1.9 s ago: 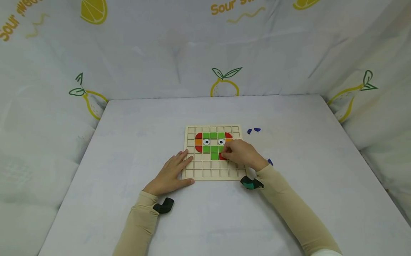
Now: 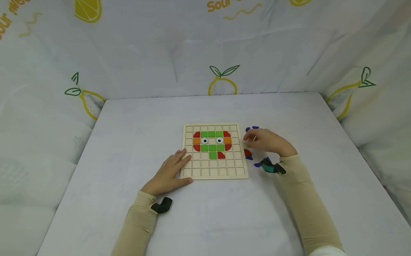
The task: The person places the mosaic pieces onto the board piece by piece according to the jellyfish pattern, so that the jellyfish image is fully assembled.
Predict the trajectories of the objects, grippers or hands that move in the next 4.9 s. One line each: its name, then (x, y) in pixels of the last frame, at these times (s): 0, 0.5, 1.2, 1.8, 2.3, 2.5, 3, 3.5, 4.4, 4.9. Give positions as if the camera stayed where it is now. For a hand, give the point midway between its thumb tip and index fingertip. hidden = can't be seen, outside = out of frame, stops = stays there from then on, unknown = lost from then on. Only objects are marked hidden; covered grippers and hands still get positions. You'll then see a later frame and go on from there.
red quarter-circle mosaic piece: (248, 153) (247, 152) (248, 143) (249, 146) (244, 140) (241, 139) (234, 141) (225, 145) (205, 155) (205, 156)
right hand: (250, 143) (251, 152) (249, 150) (252, 149) (249, 143) (245, 142) (239, 144) (228, 145) (209, 155) (208, 157)

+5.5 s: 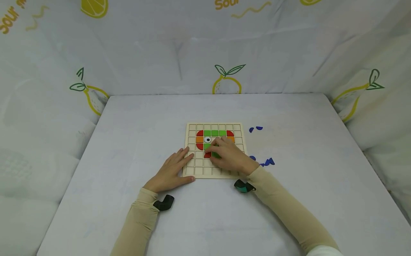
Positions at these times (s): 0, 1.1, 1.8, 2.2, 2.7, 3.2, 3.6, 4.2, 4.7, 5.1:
blue half-circle mosaic piece: (259, 128) (259, 128) (259, 128) (259, 132) (257, 133) (250, 133) (247, 130) (231, 151) (225, 161) (224, 163)
right hand: (212, 156) (258, 123) (264, 131) (264, 135) (262, 134) (255, 133) (252, 131) (236, 150) (229, 161) (227, 161)

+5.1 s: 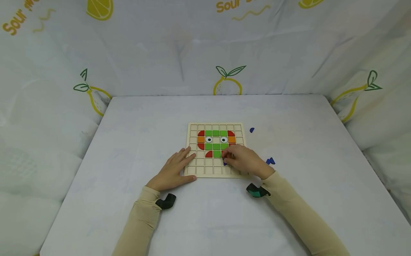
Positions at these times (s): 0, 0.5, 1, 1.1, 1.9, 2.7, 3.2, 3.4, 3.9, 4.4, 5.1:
blue half-circle mosaic piece: (273, 161) (273, 161) (273, 161) (273, 161) (273, 161) (273, 161) (272, 160) (273, 160) (261, 158) (245, 159) (227, 170)
right hand: (228, 161) (229, 164) (228, 164) (229, 164) (242, 150) (276, 159) (276, 164) (277, 163) (266, 158) (251, 160) (232, 169)

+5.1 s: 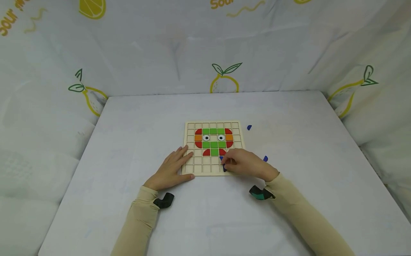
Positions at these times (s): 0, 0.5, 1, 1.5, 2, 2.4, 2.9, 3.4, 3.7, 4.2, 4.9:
blue half-circle mosaic piece: (265, 159) (265, 159) (265, 159) (265, 159) (265, 159) (265, 159) (265, 159) (265, 158) (264, 157) (249, 149) (220, 151)
right hand: (229, 167) (228, 170) (227, 169) (236, 157) (259, 152) (269, 156) (272, 160) (269, 160) (268, 160) (253, 152) (224, 155)

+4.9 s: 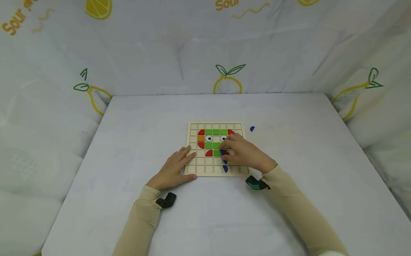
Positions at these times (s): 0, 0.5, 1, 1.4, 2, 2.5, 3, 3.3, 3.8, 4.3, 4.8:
blue half-circle mosaic piece: (223, 152) (218, 157) (217, 159) stops
blue half-circle mosaic piece: (253, 156) (253, 156) (253, 156) (253, 156) hidden hidden (252, 155) (252, 155) (245, 137) (233, 137) (223, 147)
right hand: (226, 155) (220, 159) (220, 162) (219, 161) (225, 153) (248, 150) (258, 157) (258, 157) (252, 141) (238, 139) (228, 148)

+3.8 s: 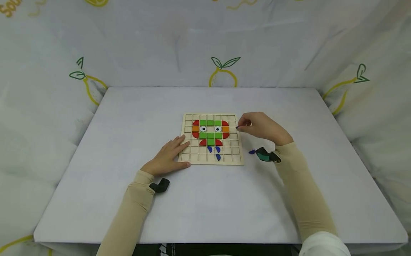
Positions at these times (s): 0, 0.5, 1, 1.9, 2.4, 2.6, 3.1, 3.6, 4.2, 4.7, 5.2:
blue half-circle mosaic piece: (238, 127) (227, 127) (217, 137) (210, 159) stops
blue half-circle mosaic piece: (245, 120) (245, 120) (245, 120) (245, 120) (245, 120) (245, 120) (245, 120) (245, 125) (240, 124) (218, 138) (203, 149)
right hand: (244, 131) (231, 129) (222, 138) (213, 160) (214, 156) (225, 140) (251, 120) (250, 125) (244, 125) (221, 138) (206, 150)

